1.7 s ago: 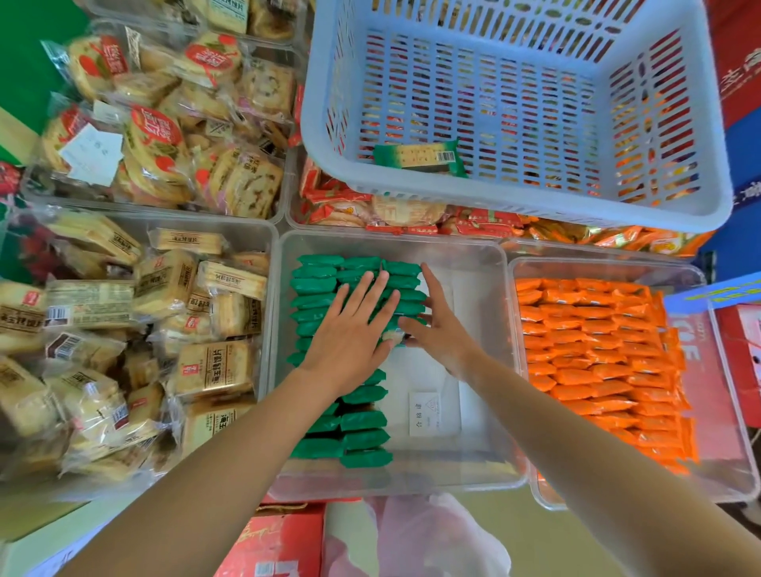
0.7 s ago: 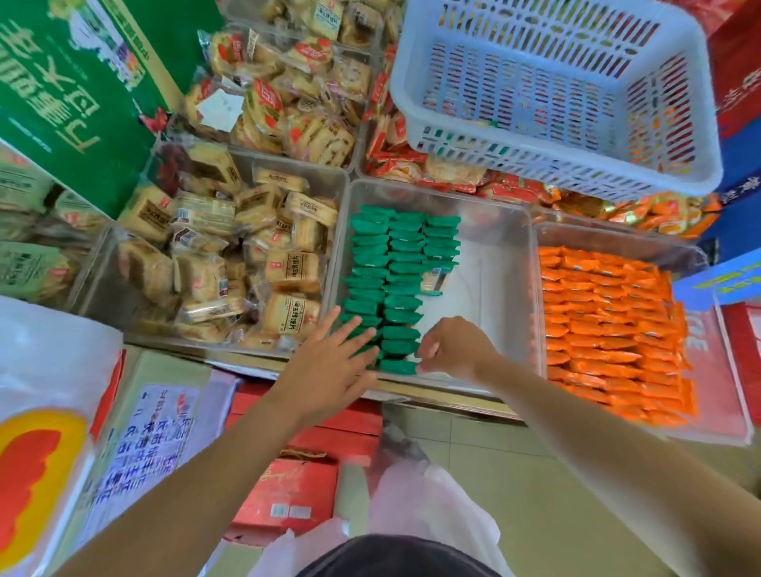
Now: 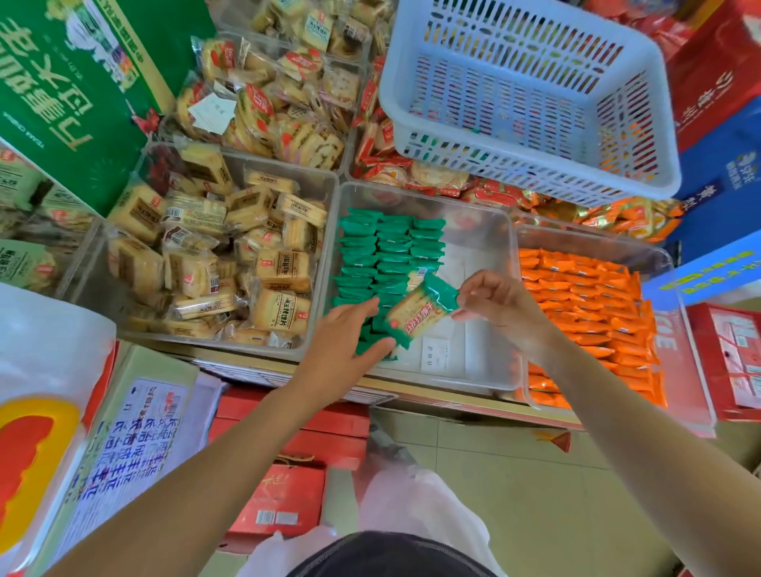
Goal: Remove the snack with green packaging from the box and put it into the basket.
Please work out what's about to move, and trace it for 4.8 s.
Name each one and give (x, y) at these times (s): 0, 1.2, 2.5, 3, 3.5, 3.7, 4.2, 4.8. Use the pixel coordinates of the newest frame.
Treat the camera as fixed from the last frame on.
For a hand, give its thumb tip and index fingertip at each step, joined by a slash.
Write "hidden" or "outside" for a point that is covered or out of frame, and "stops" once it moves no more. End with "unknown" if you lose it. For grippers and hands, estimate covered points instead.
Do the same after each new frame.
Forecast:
green-ended cracker packet: (416, 312) (415, 314) (394, 346) (390, 362) stops
green-ended cracker packet: (389, 336) (389, 336) (389, 336) (389, 336) (388, 331) (407, 312) (415, 299) (500, 124)
left hand: (392, 335)/(380, 298) (381, 334)/(381, 292) (358, 373)/(349, 347) (369, 377)/(363, 353) (372, 373)/(361, 357) (377, 365)/(365, 351) (403, 308)/(402, 300) (450, 148)/(447, 113)
right hand: (455, 303)/(460, 303) (443, 317)/(450, 303) (402, 349)/(400, 336) (403, 342)/(404, 340) (407, 325)/(405, 323) (439, 305)/(441, 306) (451, 295)/(449, 245) (552, 120)/(577, 71)

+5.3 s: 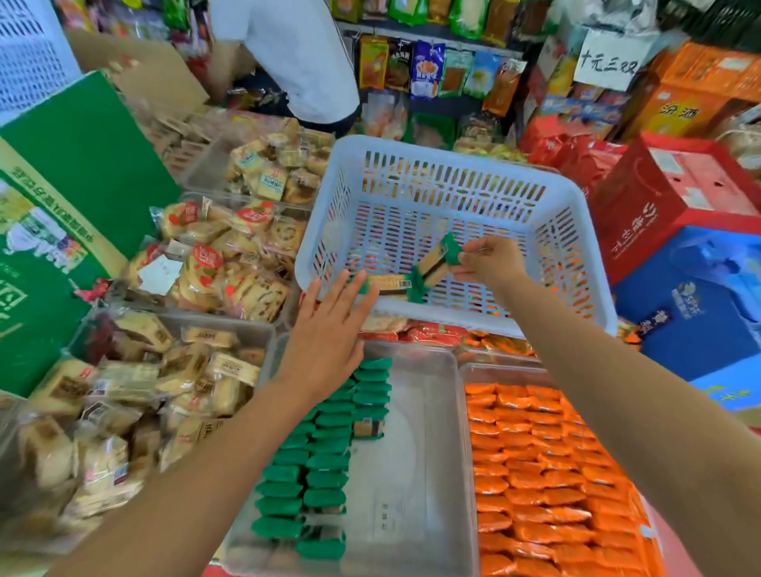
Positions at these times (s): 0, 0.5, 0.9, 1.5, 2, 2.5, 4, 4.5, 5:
green-ended cracker packet: (325, 500) (325, 500) (325, 500) (321, 501) (334, 475) (331, 496) (334, 486) (325, 497) (331, 502)
left hand: (356, 337)/(370, 283) (353, 343)/(378, 293) (300, 450)/(317, 419) (294, 535)/(293, 489) (313, 494)/(317, 472) (285, 485)/(311, 495) (300, 500)/(316, 483) (302, 514)/(320, 488) (283, 518)/(289, 496)
right hand: (460, 261)/(463, 256) (459, 271)/(464, 258) (351, 400)/(344, 397) (336, 505)/(332, 497) (378, 462)/(372, 466) (371, 471)/(357, 488) (371, 474)/(363, 463) (356, 467)/(348, 444) (348, 506)/(346, 486)

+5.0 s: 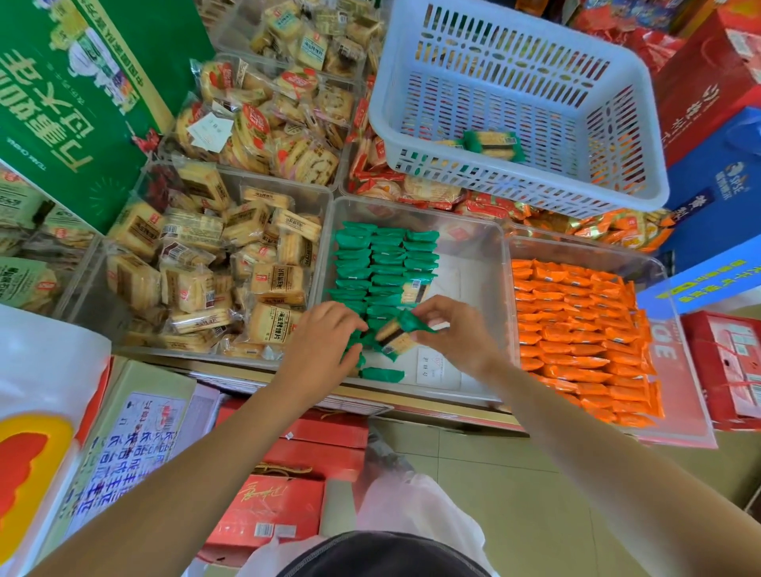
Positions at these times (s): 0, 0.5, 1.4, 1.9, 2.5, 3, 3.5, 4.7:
green-ended cracker packet: (398, 333) (382, 339) stops
green-ended cracker packet: (378, 324) (378, 324) (389, 313) (432, 285) (409, 301) (403, 302) (398, 310) (430, 300)
left hand: (360, 340)/(361, 326) (366, 358)/(362, 347) (375, 355)/(364, 345) (379, 351)/(368, 337) (367, 319)/(366, 312) (355, 300)/(361, 310) (394, 325)/(389, 295) (391, 350)/(381, 328)
right hand: (413, 336)/(413, 319) (390, 347)/(390, 335) (409, 315)/(407, 311) (459, 291)/(467, 291) (445, 291)/(434, 299) (442, 291)/(438, 302) (443, 283)/(429, 274) (440, 305)/(441, 284)

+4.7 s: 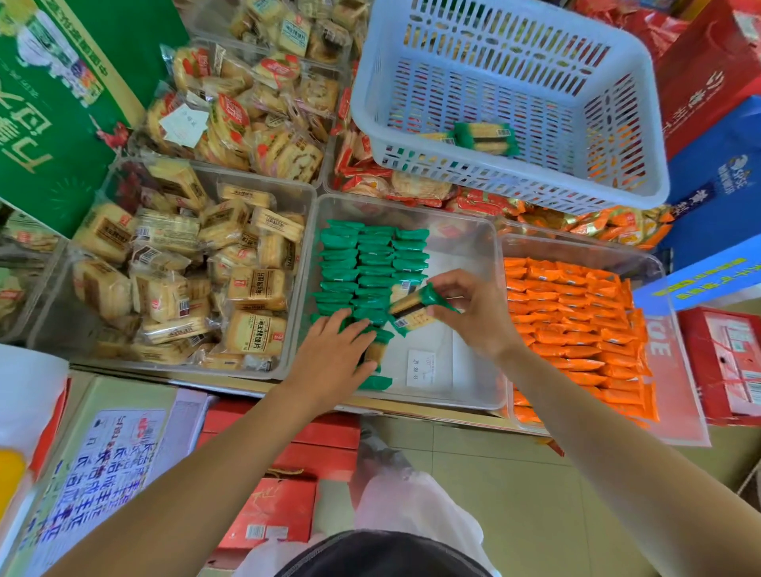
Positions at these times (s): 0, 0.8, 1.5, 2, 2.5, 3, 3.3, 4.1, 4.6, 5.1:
green-ended cracker packet: (416, 308) (375, 326) stops
green-ended cracker packet: (371, 315) (371, 315) (371, 315) (371, 315) (377, 301) (422, 278) (407, 305) (407, 306) (400, 291) (425, 290)
left hand: (377, 358)/(367, 333) (362, 366)/(355, 359) (363, 364)/(354, 354) (367, 363)/(358, 344) (371, 358)/(365, 334) (377, 333)/(370, 307) (388, 312)/(388, 303) (399, 310)/(398, 320) (376, 314)/(378, 292) (377, 346)/(376, 308)
right hand: (429, 310)/(429, 289) (377, 348)/(381, 325) (367, 352)/(375, 349) (398, 323)/(394, 318) (404, 289)/(399, 288) (467, 272)/(462, 277) (442, 281)/(436, 289) (440, 283)/(428, 286) (446, 266)/(428, 275) (442, 294)/(445, 271)

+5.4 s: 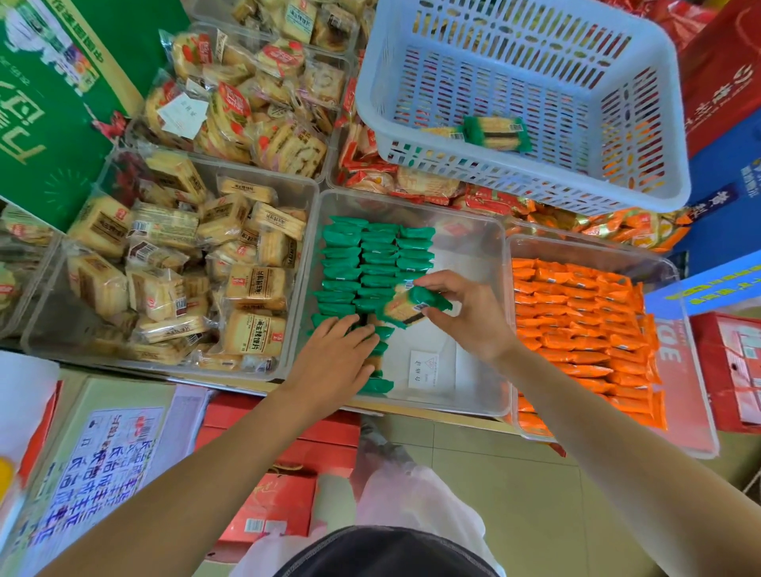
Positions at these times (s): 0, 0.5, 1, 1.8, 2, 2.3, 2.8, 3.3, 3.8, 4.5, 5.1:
green-ended cracker packet: (410, 305) (372, 316) stops
green-ended cracker packet: (371, 305) (371, 305) (371, 305) (376, 292) (389, 292) (424, 273) (414, 291) (407, 292) (404, 288) (406, 305) (427, 286)
left hand: (368, 370)/(366, 344) (363, 374)/(364, 345) (373, 355)/(363, 330) (370, 355)/(361, 334) (371, 354)/(363, 331) (374, 343)/(372, 304) (387, 293)/(390, 289) (390, 315)/(380, 262) (376, 291)/(386, 310) (393, 326)/(386, 289) (380, 344)/(367, 309)
right hand: (424, 308)/(417, 284) (389, 328)/(381, 320) (387, 302)/(381, 293) (392, 288)/(389, 288) (413, 281)/(413, 280) (461, 262)/(462, 264) (445, 271)/(440, 279) (437, 272)/(432, 271) (439, 274)/(437, 280) (434, 294)/(437, 285) (442, 288)/(442, 273)

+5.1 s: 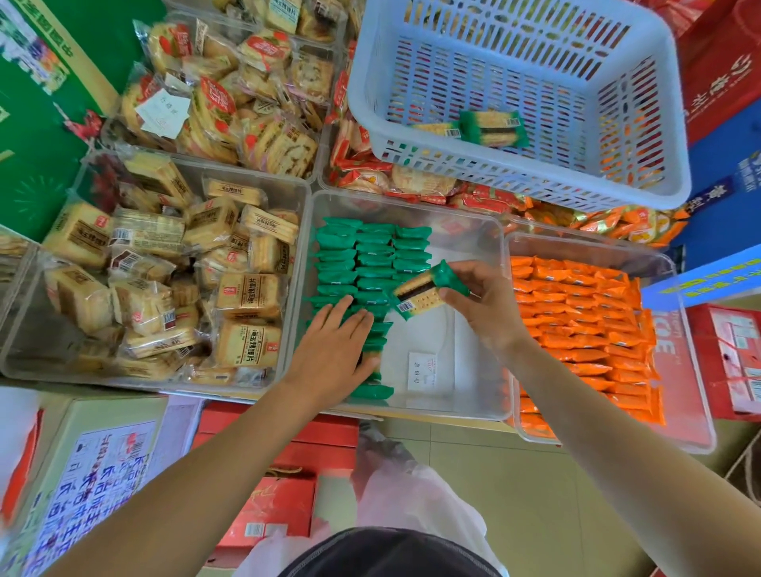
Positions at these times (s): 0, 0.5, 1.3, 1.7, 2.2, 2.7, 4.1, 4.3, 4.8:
green-ended cracker packet: (426, 290) (385, 305) (376, 309) stops
green-ended cracker packet: (372, 297) (372, 297) (372, 297) (376, 281) (421, 274) (405, 324) (391, 324) (405, 320) (410, 273)
left hand: (379, 351)/(364, 314) (370, 365)/(360, 345) (372, 357)/(368, 315) (373, 352)/(371, 307) (382, 333)/(376, 294) (383, 318)/(387, 304) (382, 342)/(370, 298) (387, 343)/(370, 289) (386, 352)/(369, 306)
right hand: (441, 292)/(441, 276) (388, 315)/(380, 295) (388, 297)/(385, 289) (407, 268)/(406, 271) (463, 270)/(458, 274) (436, 280)/(426, 297) (430, 294)/(421, 290) (429, 301)/(421, 296) (431, 270)/(427, 253)

